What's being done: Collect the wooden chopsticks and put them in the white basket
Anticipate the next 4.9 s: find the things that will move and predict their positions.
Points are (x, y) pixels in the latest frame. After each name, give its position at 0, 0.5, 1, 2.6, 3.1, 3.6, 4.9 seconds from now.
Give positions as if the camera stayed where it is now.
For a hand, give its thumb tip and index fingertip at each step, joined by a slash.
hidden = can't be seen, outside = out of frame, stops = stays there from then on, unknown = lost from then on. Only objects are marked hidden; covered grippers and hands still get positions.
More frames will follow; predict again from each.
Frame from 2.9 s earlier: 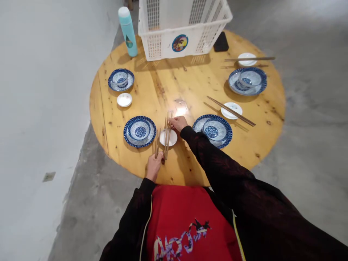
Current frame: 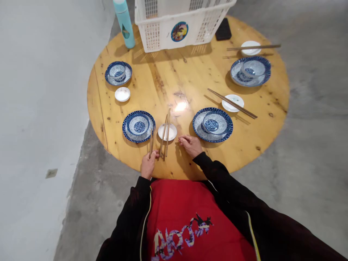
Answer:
pair of wooden chopsticks: (152, 142) (156, 141) (160, 141) hidden hidden hidden (178, 167)
right hand: (181, 138)/(178, 141) (167, 146)/(168, 152) (166, 145)/(168, 152) (167, 130)/(169, 131) (164, 130)/(166, 132) (165, 131)/(167, 134) (178, 167)/(175, 171)

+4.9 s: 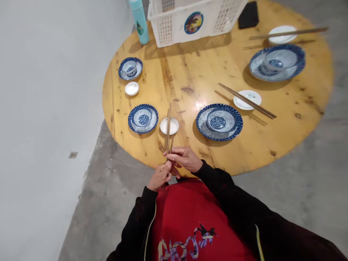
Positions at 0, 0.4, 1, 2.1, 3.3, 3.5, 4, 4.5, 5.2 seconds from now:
pair of wooden chopsticks: (169, 157) (159, 147) (138, 145) (112, 113) (129, 86) (129, 86) (130, 87) (130, 88) (126, 87)
left hand: (171, 161)/(181, 171) (135, 162)/(144, 155) (95, 182)/(106, 178) (99, 125)/(108, 126) (115, 91)/(116, 97) stops
right hand: (167, 156)/(166, 160) (156, 147)/(156, 149) (132, 145)/(138, 150) (107, 106)/(112, 113) (133, 81)/(134, 84) (134, 80)/(135, 84) (134, 81)/(136, 86) (136, 83)/(136, 88) unknown

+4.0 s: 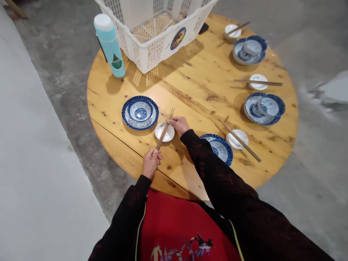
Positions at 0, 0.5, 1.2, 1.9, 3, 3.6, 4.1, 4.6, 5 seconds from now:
left hand: (158, 149)/(160, 154) (160, 150)/(162, 155) (155, 150)/(160, 156) (156, 148)/(156, 154) (163, 145)/(163, 150) (163, 146)/(163, 151) (163, 147)/(163, 151) (155, 148)/(155, 151) (145, 154)/(146, 154)

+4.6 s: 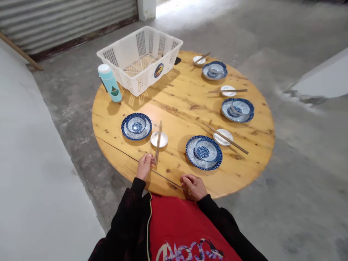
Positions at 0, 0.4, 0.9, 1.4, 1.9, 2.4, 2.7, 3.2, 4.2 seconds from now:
pair of wooden chopsticks: (227, 139) (227, 139) (227, 139) (227, 139) (227, 139) (227, 139) (227, 139) (227, 139) (284, 132)
pair of wooden chopsticks: (159, 143) (159, 143) (159, 143) (159, 143) (159, 143) (159, 139) (157, 137) (196, 136) (282, 135)
left hand: (153, 153)/(154, 156) (145, 159)/(147, 160) (145, 173)/(144, 172) unknown
right hand: (182, 176)/(181, 179) (179, 181)/(178, 185) (192, 185)/(189, 188) (261, 213)/(249, 210) (274, 217)/(260, 214) (272, 196)/(262, 196) (270, 195)/(261, 197) (282, 186)/(273, 188) (342, 155)/(314, 158)

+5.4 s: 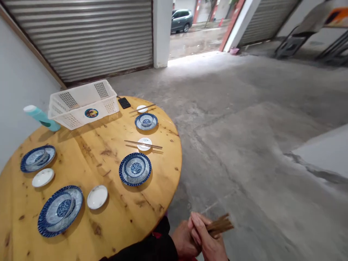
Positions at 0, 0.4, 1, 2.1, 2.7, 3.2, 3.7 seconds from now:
pair of wooden chopsticks: (214, 227) (193, 162) (168, 146) hidden (150, 160) (152, 157) (161, 144)
pair of wooden chopsticks: (144, 144) (144, 144) (144, 144) (149, 149) (147, 164) (151, 160) (152, 145)
right hand: (191, 214)/(191, 232) (179, 161)/(182, 177) (177, 137)/(174, 143) (163, 153)/(166, 155) (159, 162)/(160, 163) (167, 159)/(167, 159) (177, 156)/(178, 157)

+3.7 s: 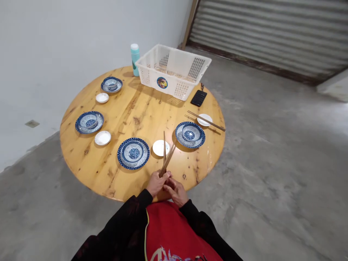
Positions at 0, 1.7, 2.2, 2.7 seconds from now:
pair of wooden chopsticks: (167, 162) (174, 170) (207, 161) (246, 148)
right hand: (165, 186)/(165, 187) (164, 162)/(163, 170) (205, 153)/(199, 160) (262, 143)/(245, 145)

